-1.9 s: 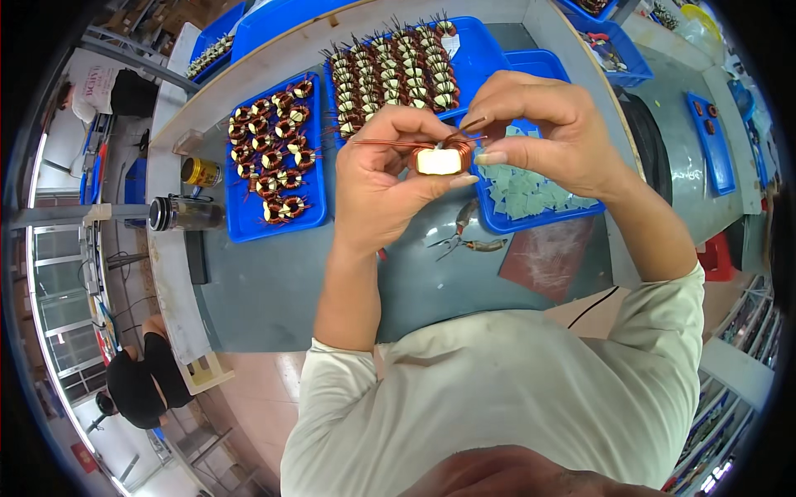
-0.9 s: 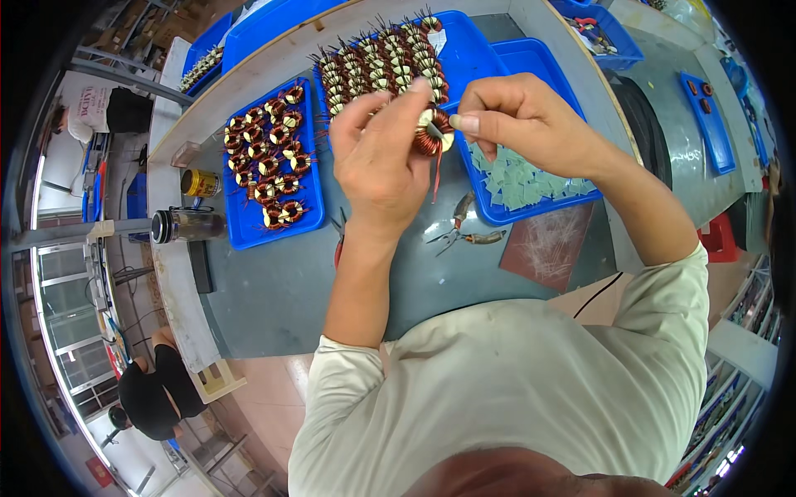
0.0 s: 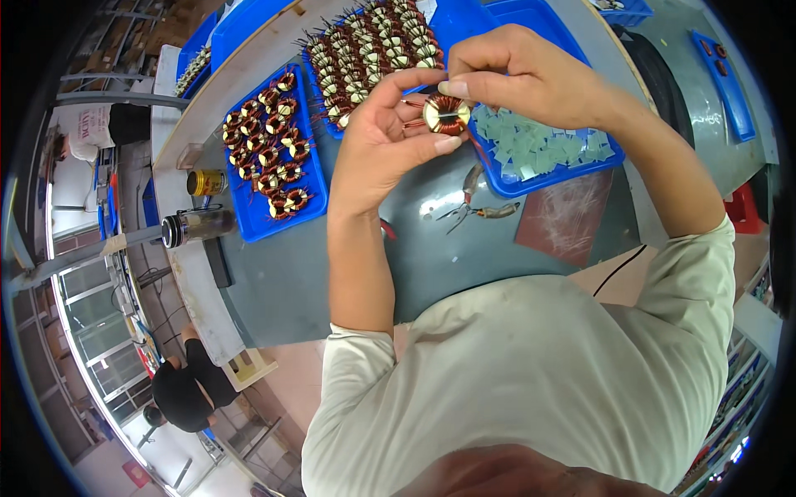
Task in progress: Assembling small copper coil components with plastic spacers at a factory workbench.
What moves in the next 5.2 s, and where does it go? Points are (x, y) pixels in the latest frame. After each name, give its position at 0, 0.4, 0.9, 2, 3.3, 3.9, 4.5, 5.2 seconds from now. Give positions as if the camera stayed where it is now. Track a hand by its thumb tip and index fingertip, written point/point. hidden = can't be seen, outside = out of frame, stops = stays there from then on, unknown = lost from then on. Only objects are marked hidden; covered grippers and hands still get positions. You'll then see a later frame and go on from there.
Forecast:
copper-wound toroidal coil: (446, 114) (379, 91) (418, 95) (426, 100) (507, 177) (356, 87) (270, 115) (334, 99)
brown-handled needle-nose pliers: (468, 209) (468, 209) (468, 209) (468, 209) (468, 209) (468, 209) (473, 221) (482, 357)
left hand: (454, 140)/(441, 78) (410, 104)/(358, 70) (432, 105)/(424, 71) (452, 114)/(438, 67) (507, 209)/(532, 166) (374, 90)/(358, 55) (274, 117)/(267, 77) (362, 104)/(335, 62)
right hand: (449, 93)/(484, 103) (446, 59)/(439, 91) (454, 64)/(456, 83) (450, 59)/(451, 76) (479, 149)/(493, 152) (466, 83)/(473, 86) (484, 223)/(468, 201) (492, 378)/(477, 350)

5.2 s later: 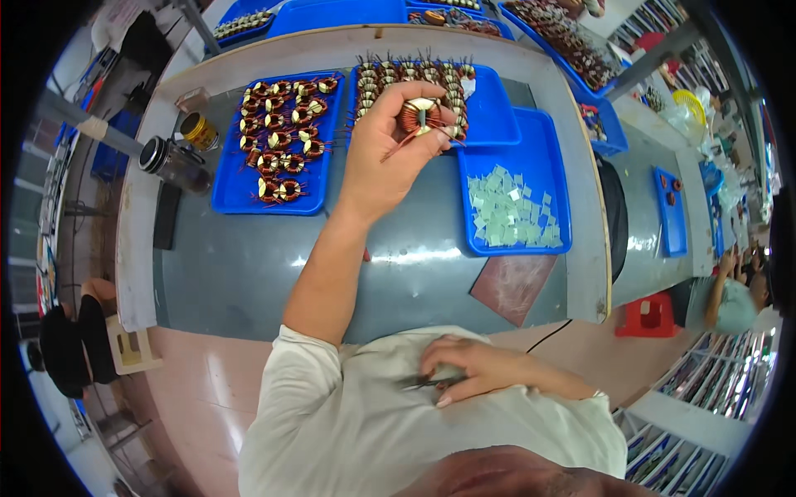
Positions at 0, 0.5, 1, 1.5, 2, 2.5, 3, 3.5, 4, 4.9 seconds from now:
copper-wound toroidal coil: (422, 118) (470, 166) (472, 232) (469, 249) (469, 289) (441, 230) (456, 266) (450, 287) (445, 260) (447, 261)
brown-handled needle-nose pliers: (433, 381) (476, 327) (525, 260) (511, 264) (517, 277) (523, 241) (506, 262) (491, 265) (503, 254) (486, 258)
left hand: (440, 133)/(440, 94) (497, 189)/(496, 157) (501, 248)/(497, 221) (494, 265)/(494, 240) (481, 302)/(486, 284) (471, 248)/(466, 220) (479, 287)/(478, 268) (466, 309)/(466, 295) (465, 266)/(461, 248) (461, 267)/(459, 252)
right hand: (442, 401)/(428, 375) (463, 345)/(458, 341) (517, 263)/(528, 237) (515, 268)/(520, 243) (526, 277)/(527, 266) (521, 244)/(523, 222) (507, 258)/(509, 249) (481, 274)/(482, 265) (492, 259)/(493, 249) (495, 265)/(494, 252)

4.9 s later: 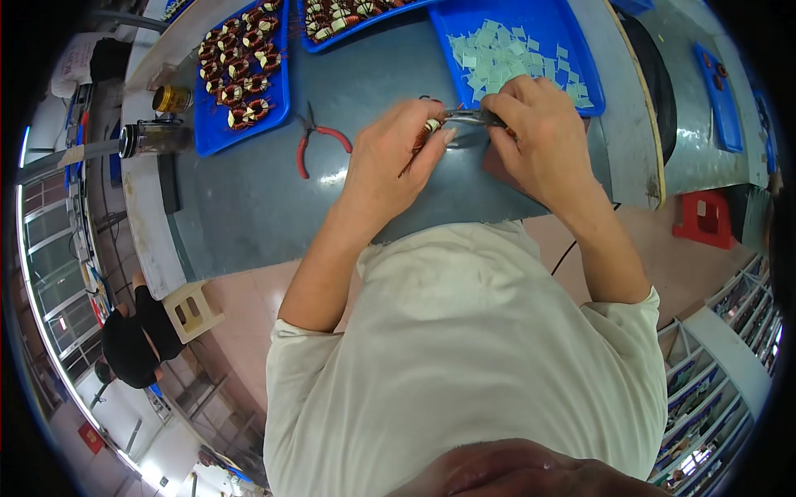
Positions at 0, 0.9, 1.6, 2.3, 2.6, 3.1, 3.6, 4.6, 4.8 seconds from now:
copper-wound toroidal coil: (427, 129) (412, 122) (417, 137) (443, 171) (448, 179) (453, 171) (449, 172) (448, 157) (458, 148)
brown-handled needle-nose pliers: (478, 117) (507, 67) (481, 78) (495, 139) (495, 153) (499, 143) (498, 146) (493, 147) (507, 134)
left hand: (447, 133)/(440, 115) (414, 109)/(431, 100) (411, 113)/(427, 114) (457, 166)/(471, 167) (464, 177)/(477, 179) (462, 158)/(476, 166) (464, 161)/(475, 166) (472, 164)/(467, 170) (486, 169)/(483, 149)
right hand: (496, 127)/(490, 109) (482, 81)/(477, 94) (462, 97)/(457, 106) (499, 144)/(481, 131) (496, 158)/(482, 145) (503, 136)/(495, 121) (502, 146)/(485, 126) (487, 158)/(494, 149) (495, 142)/(498, 132)

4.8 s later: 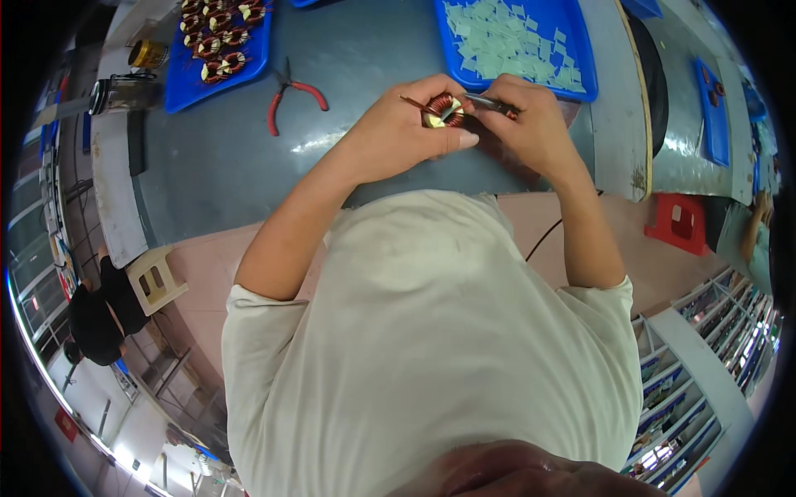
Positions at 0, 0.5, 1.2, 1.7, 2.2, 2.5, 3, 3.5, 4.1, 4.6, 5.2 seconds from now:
copper-wound toroidal coil: (443, 112) (441, 120) (444, 102) (447, 118) (429, 99) (441, 114) (441, 124) (439, 128) (438, 122) (419, 128) (422, 130)
brown-handled needle-nose pliers: (495, 106) (489, 84) (516, 67) (450, 86) (537, 69) (523, 96) (495, 110) (490, 115) (510, 118) (478, 111) (489, 117)
left hand: (471, 137)/(469, 117) (470, 139)/(466, 118) (476, 114)/(472, 107) (472, 129)/(465, 118) (459, 100)/(454, 92) (468, 125)/(470, 115) (463, 134)/(470, 125) (463, 139)/(465, 127) (463, 129)/(460, 121) (444, 137)/(441, 133) (446, 137)/(444, 128)
right hand: (482, 112)/(485, 103) (464, 95)/(466, 81) (478, 82)/(481, 83) (443, 100)/(448, 80) (510, 76)/(514, 86) (508, 97)/(511, 90) (501, 121)/(498, 106) (493, 125)/(491, 111) (502, 127)/(498, 114) (490, 122)/(485, 103) (499, 127)/(490, 114)

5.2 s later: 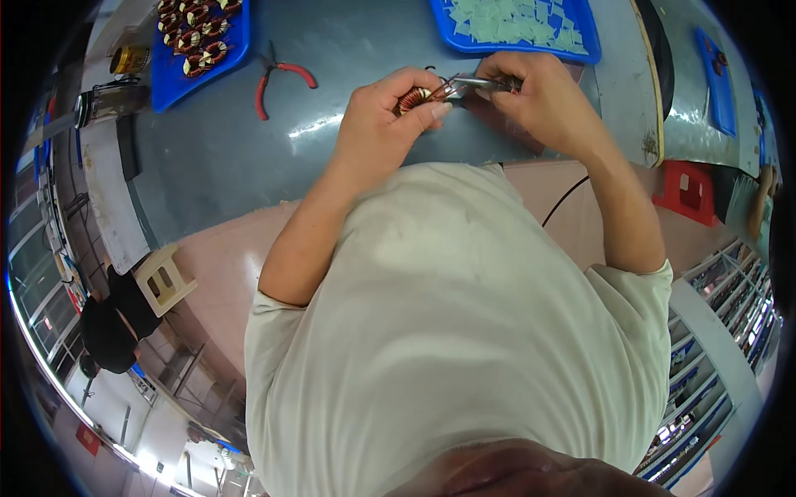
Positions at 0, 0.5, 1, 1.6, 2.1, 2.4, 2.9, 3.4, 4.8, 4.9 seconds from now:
copper-wound toroidal coil: (417, 101) (422, 92) (438, 21) (428, 36) (425, 2) outside outside outside outside outside
brown-handled needle-nose pliers: (488, 83) (491, 69) (475, 53) (453, 34) (457, 6) (436, 7) outside outside outside outside
left hand: (443, 105)/(441, 96) (448, 91)/(444, 95) (417, 6)/(435, 0) outside outside outside outside outside outside outside
right hand: (498, 93)/(488, 80) (497, 77)/(493, 67) (437, 46)/(431, 10) (427, 43)/(425, 42) (423, 16)/(420, 9) (405, 22)/(407, 1) outside outside outside outside

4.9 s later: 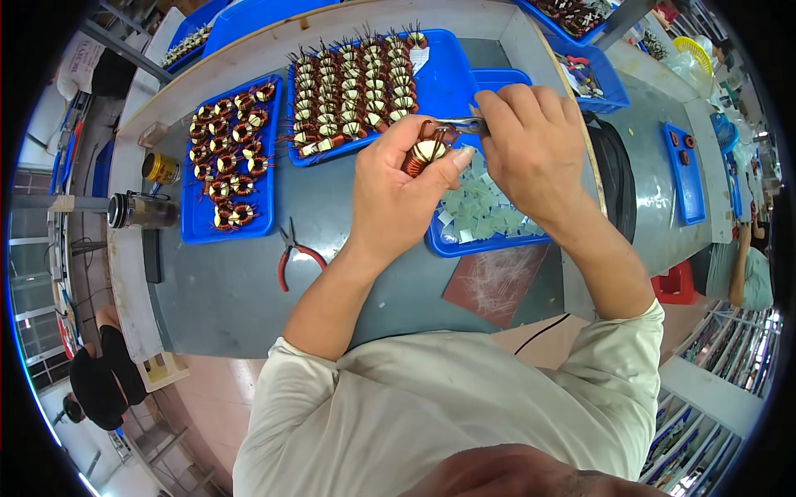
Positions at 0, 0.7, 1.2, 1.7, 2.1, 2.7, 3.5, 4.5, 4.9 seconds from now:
copper-wound toroidal coil: (425, 157) (427, 156) (424, 160) (423, 160) (422, 159) (419, 160) (418, 156) (422, 174) (424, 174)
brown-handled needle-nose pliers: (474, 124) (473, 126) (476, 140) (462, 132) (464, 132) (468, 132) (476, 136) (483, 145) (477, 143)
left hand: (466, 154)/(455, 141) (466, 152)/(454, 140) (464, 171)/(459, 150) (463, 158)/(451, 137) (460, 154)/(451, 133) (461, 158)/(451, 132) (454, 153)/(452, 135) (466, 192)/(463, 160) (461, 190)/(461, 156)
right hand: (490, 126)/(485, 105) (498, 130)/(496, 113) (486, 150)/(486, 143) (485, 148)/(485, 134) (487, 148)/(486, 135) (481, 146)/(482, 133) (481, 147)/(480, 137) (490, 152)/(485, 138) (488, 148)/(484, 137)

